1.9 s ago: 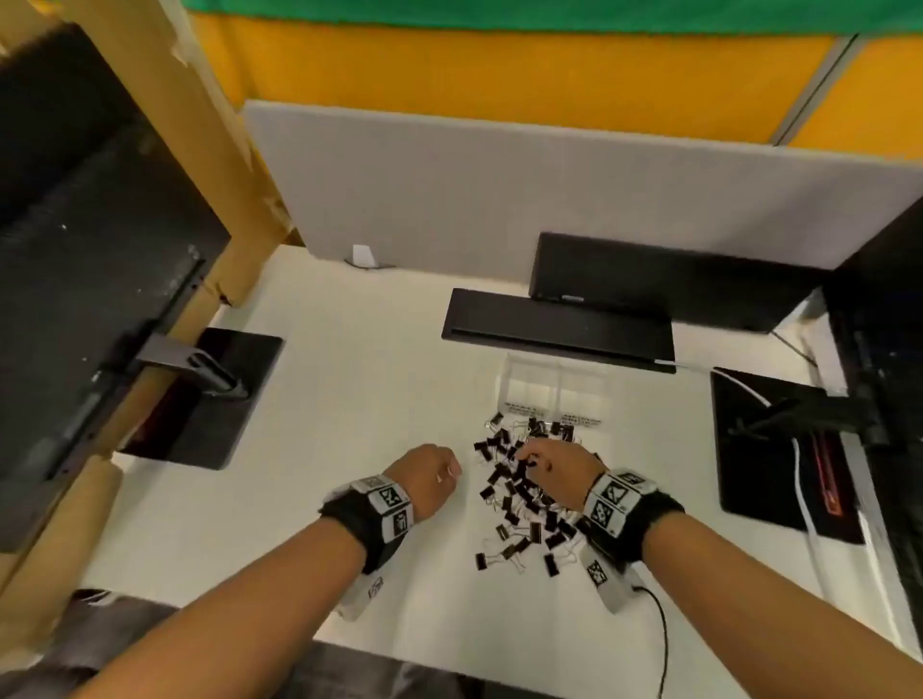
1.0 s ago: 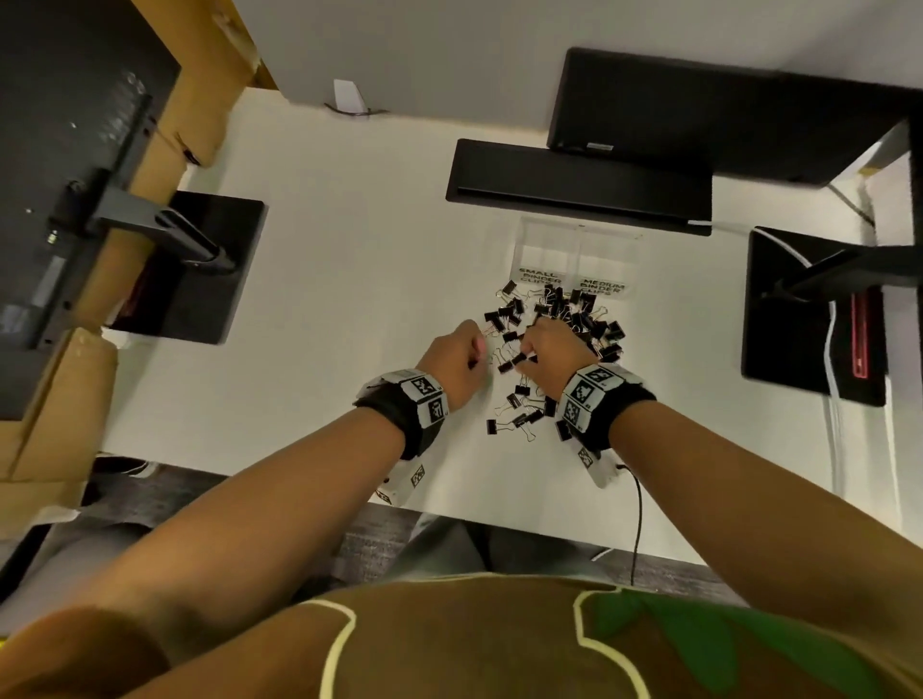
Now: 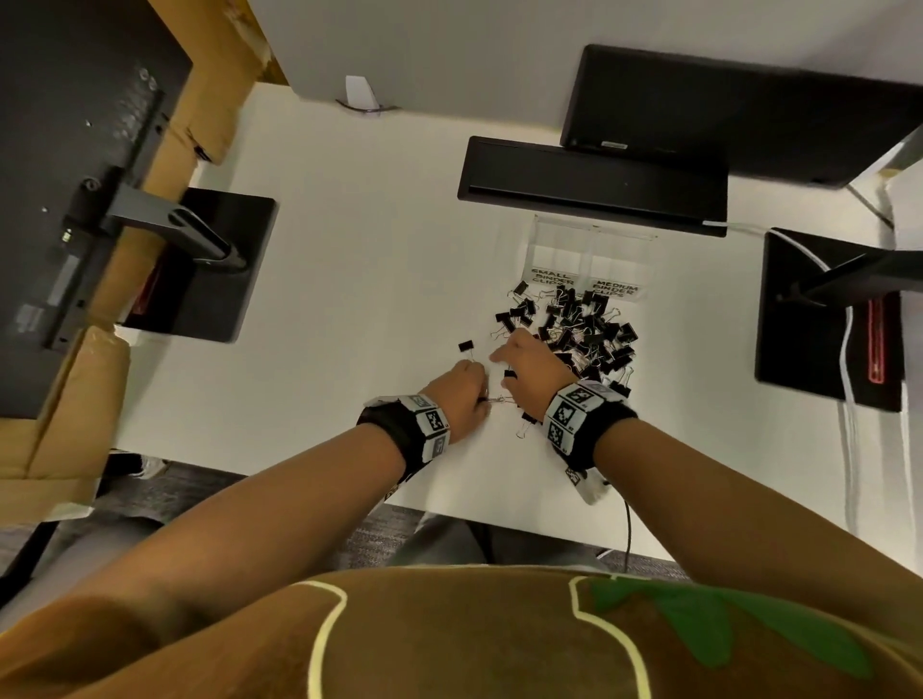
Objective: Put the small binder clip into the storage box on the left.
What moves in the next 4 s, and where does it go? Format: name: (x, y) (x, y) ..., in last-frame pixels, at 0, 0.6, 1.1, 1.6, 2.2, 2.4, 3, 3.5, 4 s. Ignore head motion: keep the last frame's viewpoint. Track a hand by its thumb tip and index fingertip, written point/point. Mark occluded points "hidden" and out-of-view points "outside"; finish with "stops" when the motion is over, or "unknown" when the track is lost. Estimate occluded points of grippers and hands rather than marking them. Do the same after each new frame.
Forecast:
small black binder clip: (483, 399) (465, 303) (549, 260) stops
small black binder clip: (466, 346) (466, 346) (466, 346) (466, 346) (478, 367) (479, 365) (522, 394) hidden hidden
small black binder clip: (509, 375) (569, 248) (572, 258) (574, 269) stops
left hand: (485, 399)/(479, 392) (481, 301)/(488, 301) (542, 243)/(549, 240) (474, 333)/(481, 325) (475, 363)/(466, 356) (471, 366)/(468, 358) (525, 399)/(526, 379) (521, 382)/(509, 373) (509, 366)/(503, 362)
right hand: (508, 378)/(495, 355) (580, 237)/(564, 232) (544, 385)/(532, 381) (541, 377)/(532, 368) (534, 381)/(532, 367) (534, 379)/(536, 368) (542, 404)/(554, 406) (541, 414)/(552, 400) (563, 304)/(574, 307)

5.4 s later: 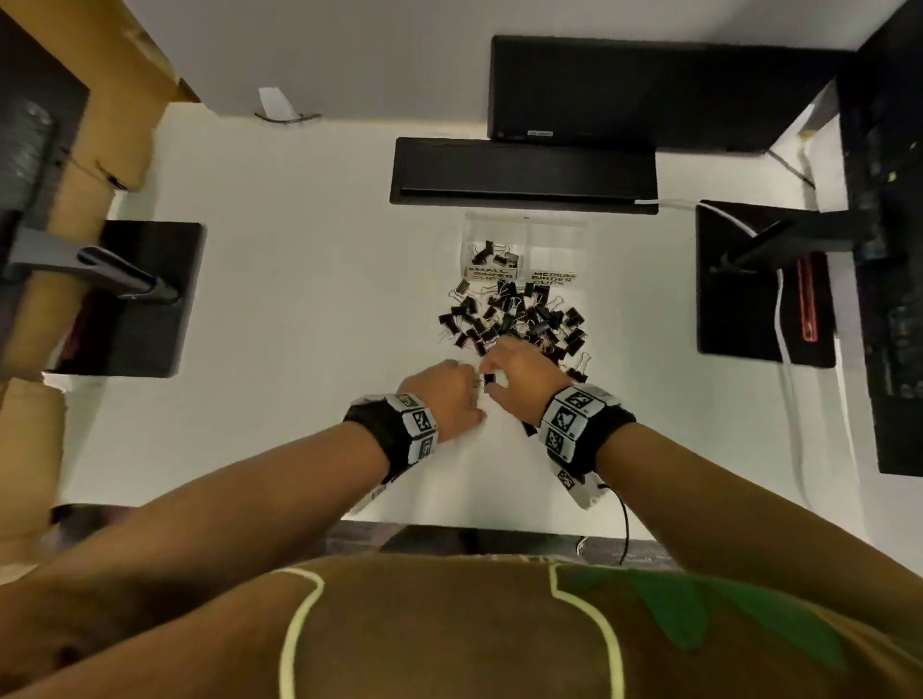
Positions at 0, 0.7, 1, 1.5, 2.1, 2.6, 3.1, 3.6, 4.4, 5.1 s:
small black binder clip: hidden hidden hidden (460, 341) (453, 362) (485, 246) hidden hidden hidden hidden
left hand: (482, 408)/(467, 394) (454, 372)/(460, 365) (455, 325)/(450, 327) (462, 344)/(456, 331) (454, 363)/(451, 358) (481, 251)/(482, 243) (480, 318)/(488, 308) (487, 341)/(484, 331) (455, 329)/(457, 342) (456, 356)/(460, 350)
right hand: (490, 381)/(484, 369) (545, 346)/(532, 364) (517, 360)/(507, 352) (494, 361)/(485, 350) (510, 237)/(503, 258) (519, 372)/(501, 363) (528, 367)/(508, 360) (538, 328)/(522, 325) (487, 359)/(497, 350) (485, 223)/(486, 221)

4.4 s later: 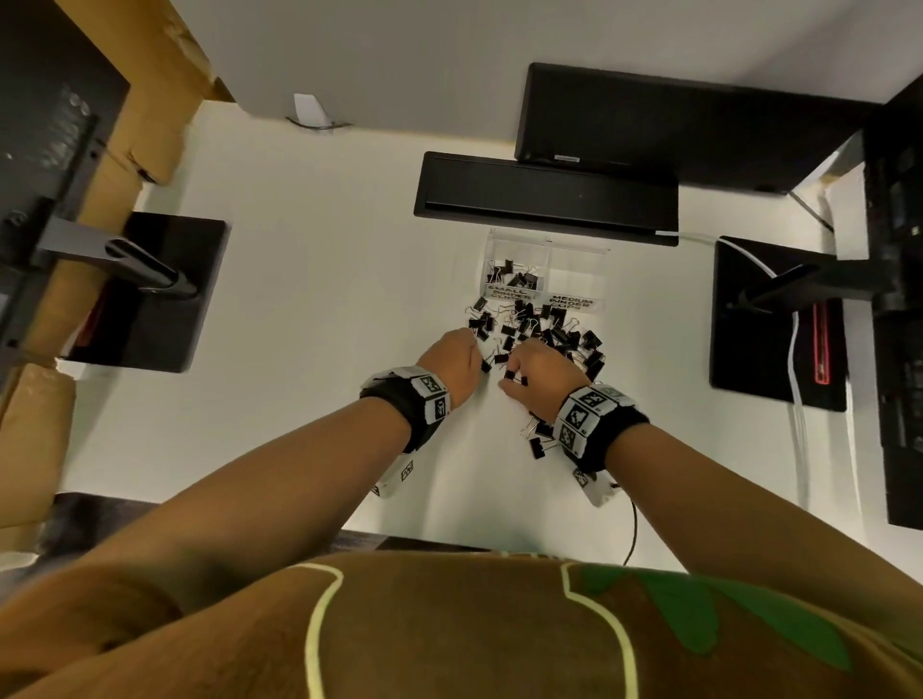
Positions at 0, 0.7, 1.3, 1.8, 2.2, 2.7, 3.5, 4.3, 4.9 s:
small black binder clip: hidden hidden hidden hidden hidden hidden (511, 373) (515, 250) hidden
left hand: (472, 346)/(472, 358) (470, 372)/(474, 366) (497, 267)/(504, 266) (512, 309)/(517, 295) (508, 376)/(506, 359) (495, 354)/(492, 352) (514, 374)/(504, 357) (522, 250)/(521, 239) (513, 353)/(514, 340)
right hand: (501, 378)/(511, 370) (510, 244)/(511, 241) (565, 333)/(546, 336) (540, 380)/(544, 380) (542, 378)/(549, 392) (542, 343)/(547, 354) (535, 361)/(541, 345) (565, 338)/(559, 354) (530, 370)/(522, 350)

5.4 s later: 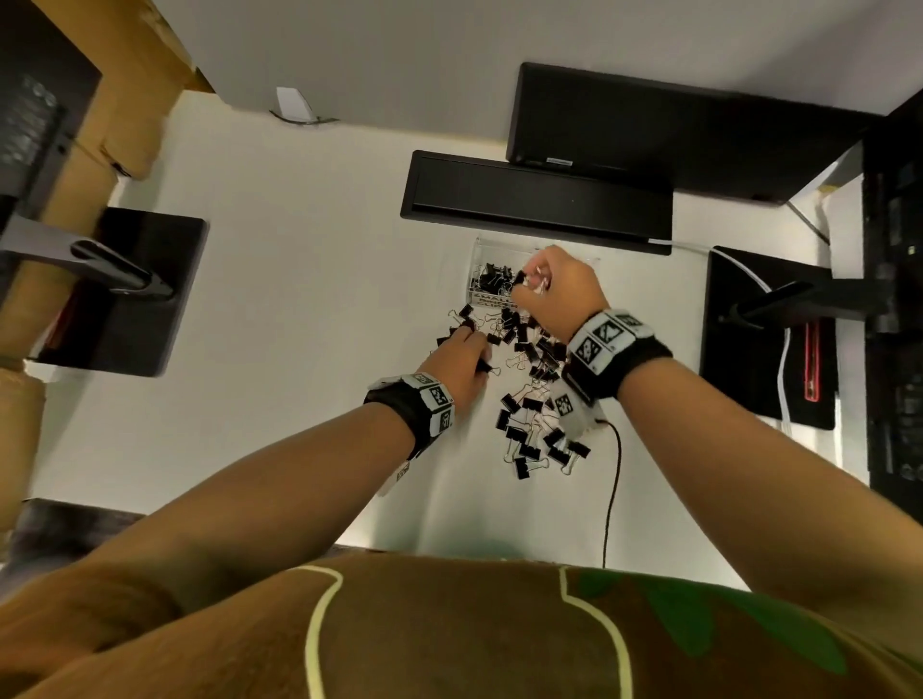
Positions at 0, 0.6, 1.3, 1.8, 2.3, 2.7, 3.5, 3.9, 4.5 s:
small black binder clip: (483, 366) (475, 372) (492, 252) hidden hidden hidden hidden hidden hidden
small black binder clip: hidden hidden hidden hidden hidden (443, 358) (438, 351) (444, 360) (460, 268)
small black binder clip: hidden hidden hidden hidden (468, 341) (471, 352) (472, 350) (498, 278) hidden
left hand: (481, 373)/(486, 357) (472, 377)/(474, 366) (487, 258)/(495, 241) (455, 335)/(452, 317) (448, 359)/(447, 346) (415, 327)/(429, 324) (439, 352)/(438, 344) (443, 364)/(437, 352) (466, 268)/(470, 264)
right hand: (517, 283)/(525, 270) (511, 341)/(494, 332) (510, 344)/(512, 349) (525, 260)/(519, 256) (475, 343)/(470, 337) (492, 343)/(503, 345) (472, 357)/(472, 337) (492, 282)/(495, 265) (493, 351)/(482, 333)

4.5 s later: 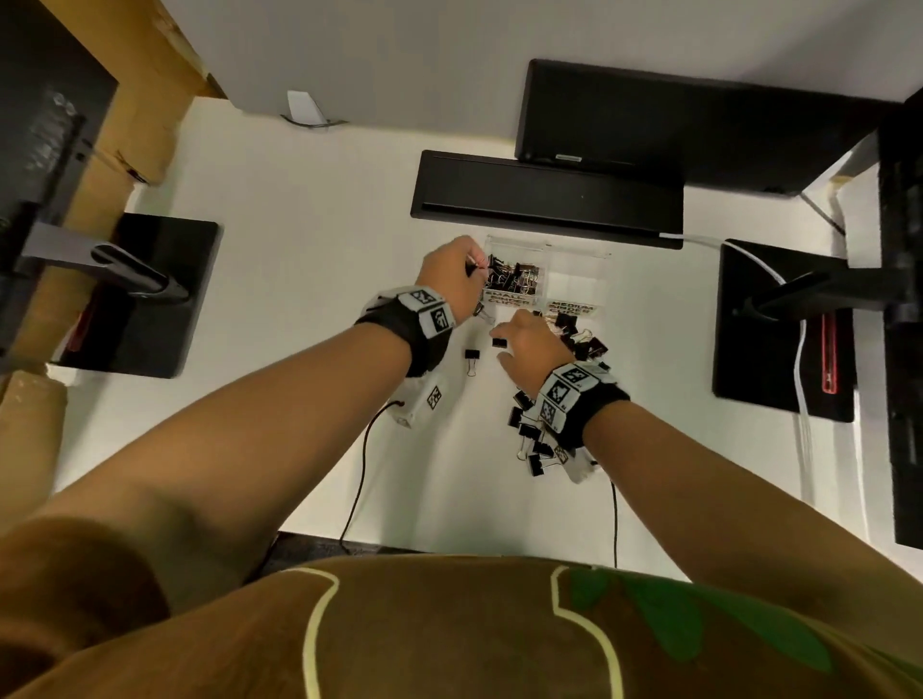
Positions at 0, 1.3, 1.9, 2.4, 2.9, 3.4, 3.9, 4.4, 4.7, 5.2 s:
small black binder clip: hidden (480, 307) (477, 346) (473, 350) (466, 356) (497, 271) hidden hidden hidden hidden
small black binder clip: hidden (513, 376) (513, 376) (513, 376) (523, 354) (526, 345) (556, 302) (532, 267) hidden hidden
left hand: (477, 266)/(482, 262) (465, 338)/(481, 308) (453, 348)/(476, 336) (456, 354)/(468, 343) (457, 356)/(465, 351) (503, 272)/(506, 267) (505, 308)/(513, 294) (517, 381)/(531, 357) (504, 379)/(507, 361) (493, 374)/(496, 370)
right hand: (505, 348)/(494, 330) (529, 368)/(521, 356) (527, 306)/(533, 310) (527, 287)/(518, 280) (520, 357)/(514, 337) (527, 351)/(525, 335) (557, 302)/(557, 297) (533, 268)/(526, 256) (588, 322)/(574, 321) (580, 347)/(582, 341)

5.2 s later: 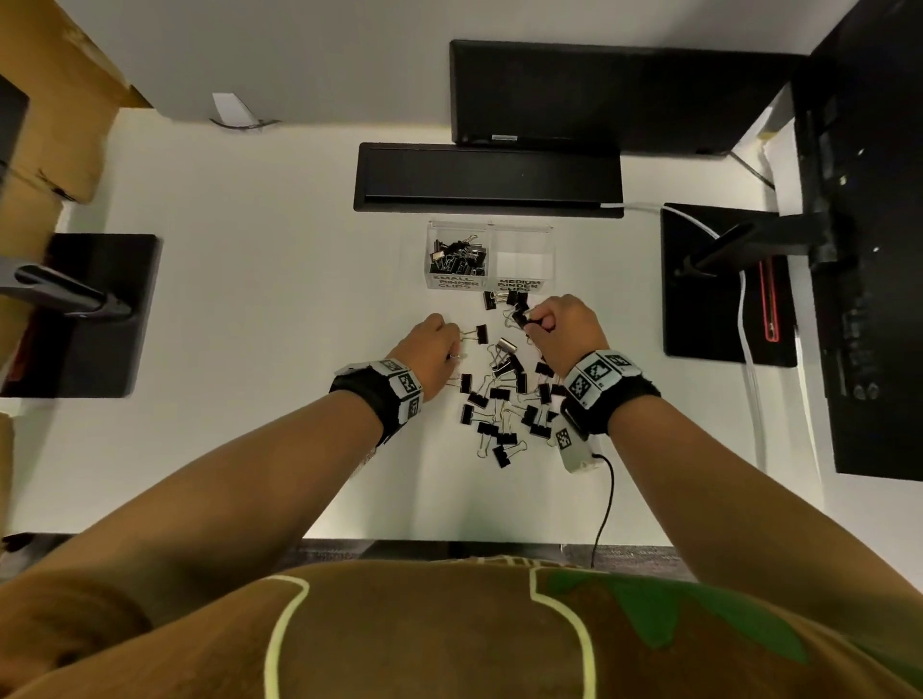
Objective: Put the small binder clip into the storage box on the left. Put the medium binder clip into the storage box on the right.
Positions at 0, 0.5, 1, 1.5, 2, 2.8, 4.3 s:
small black binder clip: hidden hidden (508, 321) (498, 332) (507, 272) hidden hidden
left hand: (449, 357)/(452, 353) (460, 332)/(472, 305) (463, 339)/(470, 319) (466, 302)/(469, 302) (456, 254)/(469, 233) (461, 388)/(475, 369) (482, 390)/(488, 377)
right hand: (531, 322)/(534, 315) (503, 331)/(507, 316) (501, 323)/(503, 312) (491, 329)/(495, 323) (508, 276)/(506, 267) (510, 360)/(500, 371) (551, 388)/(547, 383)

